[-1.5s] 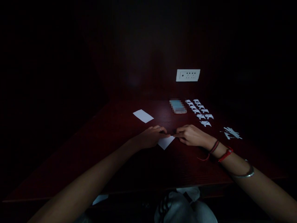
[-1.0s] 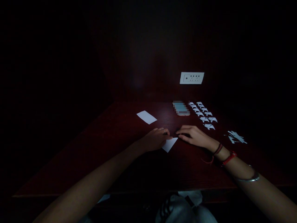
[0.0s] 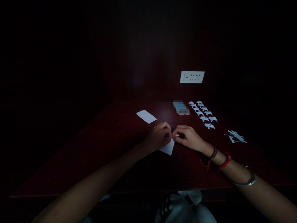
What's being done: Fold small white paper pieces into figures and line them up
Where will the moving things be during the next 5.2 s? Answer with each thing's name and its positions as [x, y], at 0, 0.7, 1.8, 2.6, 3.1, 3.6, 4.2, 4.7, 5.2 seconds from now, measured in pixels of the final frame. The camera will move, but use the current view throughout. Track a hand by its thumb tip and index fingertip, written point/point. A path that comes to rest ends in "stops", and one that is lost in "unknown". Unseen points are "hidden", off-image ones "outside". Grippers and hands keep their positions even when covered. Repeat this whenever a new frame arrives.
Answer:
white paper folded into a triangle: [168, 147] [166, 145] [167, 139] [167, 135] stops
left hand: [171, 136]/[171, 138] [169, 135]/[169, 138] [161, 129]/[162, 130] [172, 145]/[178, 141] [169, 146]/[179, 140] stops
right hand: [175, 137]/[173, 138] [176, 137]/[173, 134] [181, 133]/[180, 135] [181, 139]/[181, 141] stops

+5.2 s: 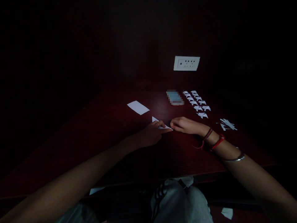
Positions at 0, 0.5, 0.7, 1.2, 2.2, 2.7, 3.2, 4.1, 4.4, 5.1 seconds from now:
left hand: [161, 135]/[173, 130] [158, 134]/[172, 131] [158, 134]/[172, 132] [158, 134]/[171, 132] [160, 134]/[172, 133] [159, 134]/[172, 133] [159, 134]/[173, 133] [159, 134]/[173, 133] [157, 134]/[169, 132] [154, 128]/[160, 129]
right hand: [174, 128]/[173, 130] [173, 128]/[172, 129] [173, 128]/[172, 129] [171, 129]/[171, 130] [171, 127]/[171, 129] [169, 128]/[171, 129] [169, 127]/[170, 128] [167, 127]/[169, 127] [171, 121]/[171, 124] [177, 132]/[169, 130]

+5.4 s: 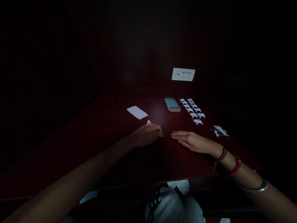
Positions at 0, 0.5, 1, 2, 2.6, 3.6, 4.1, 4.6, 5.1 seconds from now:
white paper folded into a triangle: [151, 125] [150, 128] [150, 128] [150, 128] [150, 128] [155, 124] [163, 125] [158, 128] [158, 128]
left hand: [158, 136]/[164, 136] [168, 135]/[171, 136] [171, 133]/[174, 132] [181, 135]/[186, 133] [175, 125]/[177, 122] [149, 121]/[151, 119] [143, 120]/[141, 113] [132, 112]/[135, 109] [127, 112]/[127, 110]
right hand: [181, 142]/[171, 137] [199, 140]/[190, 133] [206, 142]/[197, 136] [212, 143]/[202, 136] [207, 144]/[198, 137] [165, 120]/[161, 119] [170, 122]/[169, 119] [146, 120]/[143, 115] [145, 113]/[145, 113]

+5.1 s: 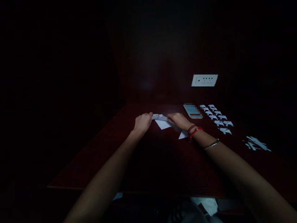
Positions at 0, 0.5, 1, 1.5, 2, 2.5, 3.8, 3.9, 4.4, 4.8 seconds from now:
white paper folded into a triangle: [183, 135] [183, 135] [183, 135] [183, 135] [183, 135] [183, 135] [191, 143] [192, 143] [191, 144] [196, 143]
white paper sheet: [160, 117] [169, 109] [169, 112] [169, 111] [167, 115] [162, 128] [166, 127] stops
white paper sheet: hidden [160, 119] [157, 120] [147, 121] [149, 125] [151, 123] stops
left hand: [152, 118]/[151, 117] [167, 129]/[169, 121] [166, 128]/[168, 125] [165, 128]/[164, 120] [157, 115]/[161, 116] [153, 123]/[152, 118] [188, 147]/[190, 141] stops
right hand: [169, 119]/[168, 120] [176, 110]/[175, 110] [178, 113]/[177, 113] [178, 113]/[176, 112] [172, 116]/[169, 115] [168, 128]/[163, 124] [195, 137]/[196, 134] [195, 137]/[196, 136] [199, 139]/[200, 140] [195, 133]/[194, 129]

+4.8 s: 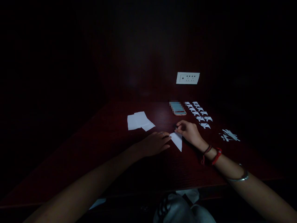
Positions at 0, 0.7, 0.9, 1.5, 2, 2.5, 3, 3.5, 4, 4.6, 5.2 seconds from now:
white paper folded into a triangle: [177, 140] [177, 139] [178, 138] [177, 140] [177, 140] [177, 140] [177, 140] [177, 138] [173, 133] [177, 136] [175, 137]
left hand: [171, 147]/[174, 139] [170, 147]/[173, 139] [170, 147]/[174, 139] [169, 146]/[173, 139] [168, 147]/[173, 140] [166, 139]/[173, 137] [167, 140]/[175, 136] [167, 141]/[173, 136] [168, 140]/[169, 137] [172, 147]/[176, 141] [171, 147]/[175, 143]
right hand: [177, 130]/[176, 126] [179, 133]/[175, 131] [178, 132]/[173, 129] [177, 138]/[172, 137] [178, 138]/[172, 137] [180, 138]/[174, 137] [181, 139]/[174, 137] [182, 138]/[176, 138] [185, 134]/[180, 134] [179, 133]/[181, 131] [180, 134]/[179, 134]

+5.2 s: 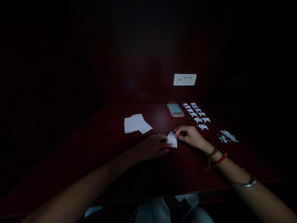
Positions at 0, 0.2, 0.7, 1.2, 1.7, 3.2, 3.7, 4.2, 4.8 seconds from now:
left hand: [168, 151]/[172, 146] [168, 151]/[172, 147] [168, 150]/[172, 142] [167, 150]/[172, 142] [169, 152]/[173, 144] [171, 149]/[172, 144] [170, 150]/[172, 143] [168, 149]/[169, 142] [168, 145]/[169, 141]
right hand: [177, 137]/[176, 137] [176, 134]/[173, 128] [177, 142]/[173, 143] [178, 143]/[172, 145] [177, 144]/[173, 143] [175, 141]/[173, 144] [176, 142]/[174, 144] [180, 139]/[185, 145] [175, 144]/[170, 142]

